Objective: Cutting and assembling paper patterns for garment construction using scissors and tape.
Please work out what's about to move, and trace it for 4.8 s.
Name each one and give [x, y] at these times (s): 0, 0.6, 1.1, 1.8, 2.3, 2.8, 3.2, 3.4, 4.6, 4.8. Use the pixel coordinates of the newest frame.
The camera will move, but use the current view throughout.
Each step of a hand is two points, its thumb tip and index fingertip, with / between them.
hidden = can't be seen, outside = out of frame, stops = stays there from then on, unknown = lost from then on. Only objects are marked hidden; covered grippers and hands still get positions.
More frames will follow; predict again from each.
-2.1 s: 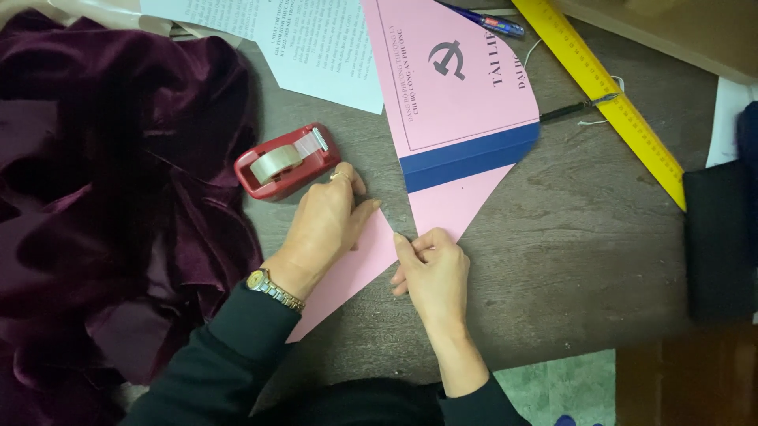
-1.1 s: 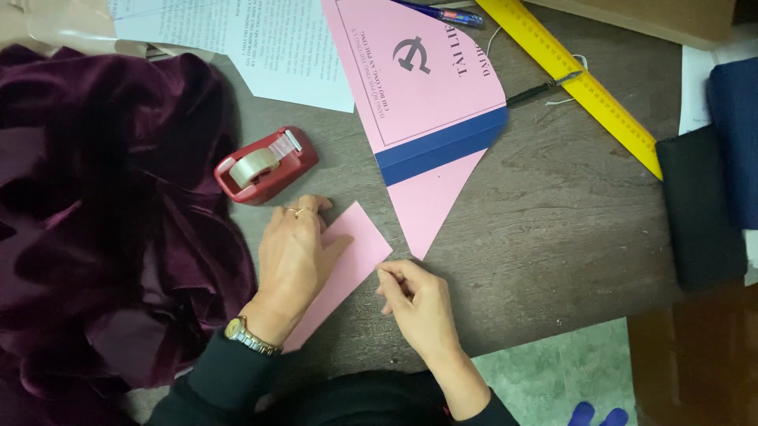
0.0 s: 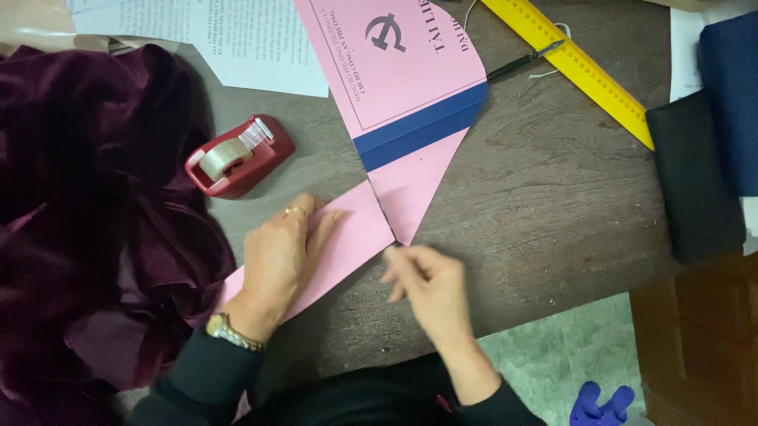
long curved pink paper pattern strip with blue band: [294, 295] [296, 287] [296, 297] [281, 301] [308, 310] [322, 304] [326, 309] [322, 309] [302, 286] [304, 286]
left hand: [337, 213]/[321, 219] [335, 206]/[322, 211] [337, 209]/[328, 213] [301, 210]/[292, 215] [352, 216]/[335, 216] [358, 222]/[346, 230] [355, 220]/[346, 230] [353, 220]/[343, 229] [380, 216]/[372, 210] [381, 215]/[371, 210]
right hand: [394, 251]/[388, 259] [414, 206]/[396, 192] [426, 200]/[409, 194] [428, 197]/[415, 187] [436, 197]/[428, 194] [437, 200]/[425, 198] [440, 213]/[428, 202] [436, 217]/[425, 204] [407, 256]/[411, 261] [413, 257]/[411, 259]

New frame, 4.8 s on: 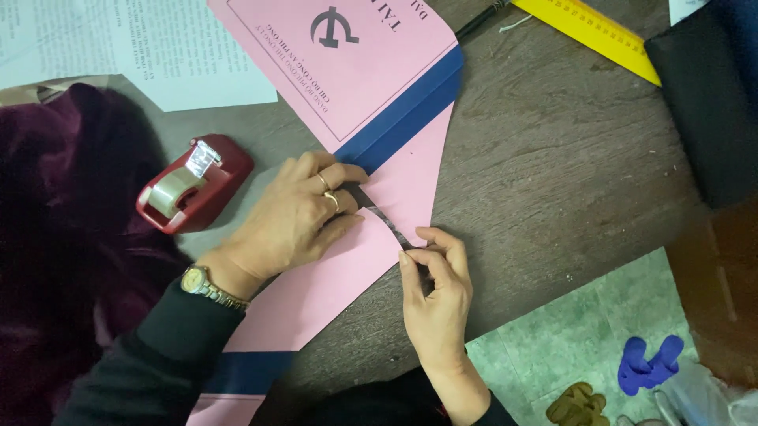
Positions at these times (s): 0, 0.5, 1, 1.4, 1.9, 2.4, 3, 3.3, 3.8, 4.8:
right hand: [404, 257]/[404, 259] [405, 256]/[405, 262] [407, 253]/[408, 259] [407, 254]/[409, 259] [408, 254]/[409, 259] [389, 259]/[406, 259] [372, 292]/[374, 271] [391, 278]/[393, 258] [388, 276]/[389, 253] [389, 273]/[393, 249]

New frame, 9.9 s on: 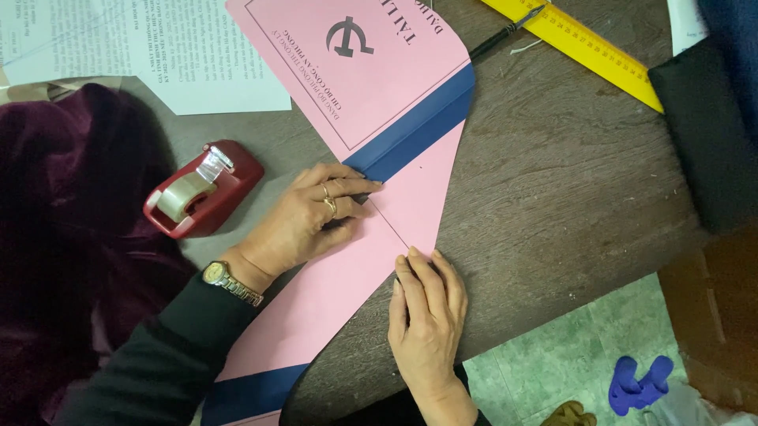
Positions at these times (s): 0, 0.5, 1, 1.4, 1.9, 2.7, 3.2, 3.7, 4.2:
long curved pink paper pattern strip with blue band: [291, 321] [291, 319] [296, 341] stops
left hand: [367, 223]/[370, 214] [365, 224]/[369, 213] [372, 226]/[362, 203] [374, 226]/[363, 205] [374, 228]/[376, 208] [366, 254]/[384, 225] [365, 256]/[384, 227] [366, 255]/[388, 228] [368, 259]/[396, 229]

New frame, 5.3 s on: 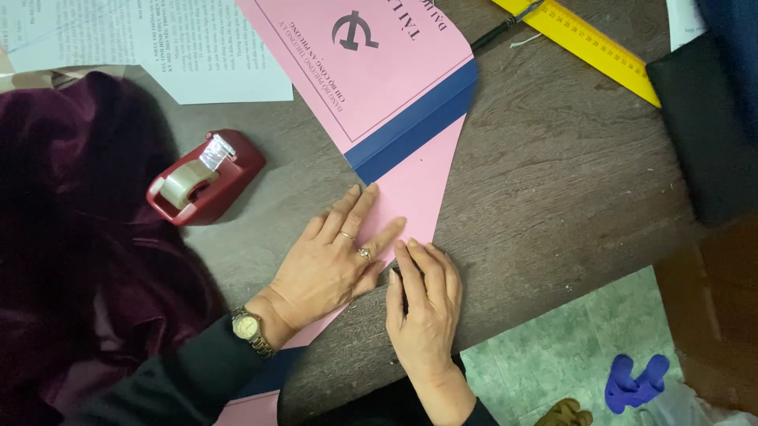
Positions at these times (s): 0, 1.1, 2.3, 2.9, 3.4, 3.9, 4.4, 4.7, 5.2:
yellow ruler: [565, 30] [565, 30] [565, 30] outside outside [510, 88] [360, 279] [358, 276] [361, 262]
black pen: [499, 31] [499, 31] [468, 26] outside outside outside [523, 134] [608, 71] [482, 133]
left hand: [388, 267]/[403, 218] [365, 241]/[365, 197] [338, 291]/[320, 256] [339, 282]/[329, 250] [341, 277]/[334, 260] [264, 282]/[286, 248] [358, 303]/[323, 253] [336, 309]/[318, 282] [324, 310]/[316, 294]
right hand: [397, 271]/[398, 245] [403, 218]/[375, 199] [472, 46]/[450, 23] [511, 26]/outside outside outside [491, 121]/[466, 161] [645, 23]/[524, 53] [463, 147]/[448, 111]

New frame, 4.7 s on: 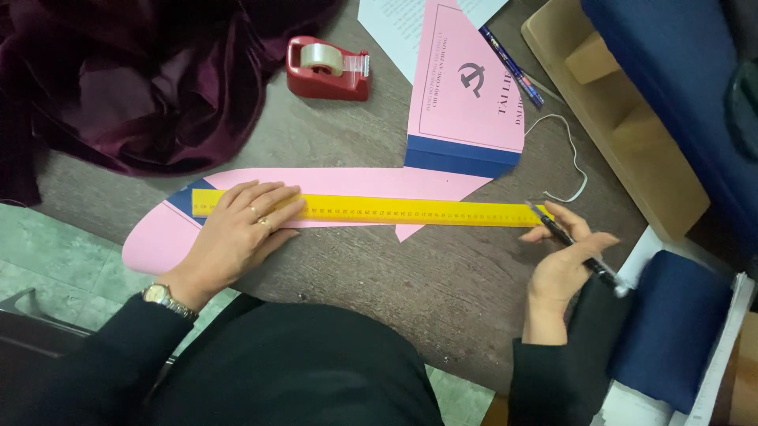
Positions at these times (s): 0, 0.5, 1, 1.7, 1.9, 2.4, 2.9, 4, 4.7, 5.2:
black pen: [578, 250] [490, 220] [489, 221] [490, 222] [490, 222] [493, 220] [492, 221] [525, 233] [463, 244] [458, 249]
left hand: [295, 233]/[306, 203] [290, 224]/[299, 209] [290, 224]/[298, 208] [291, 224]/[296, 211] [290, 223]/[297, 211] [291, 222]/[301, 212] [289, 222]/[301, 213] [378, 210]/[379, 221] [384, 206]/[392, 217] [385, 204]/[392, 217]
right hand: [613, 241]/[546, 204] [467, 220]/[482, 191] [465, 220]/[481, 195] [466, 218]/[482, 194] [466, 218]/[482, 194] [469, 218]/[486, 193] [468, 219]/[485, 195] [504, 216]/[499, 194] [431, 231]/[424, 226] [428, 233]/[421, 232]

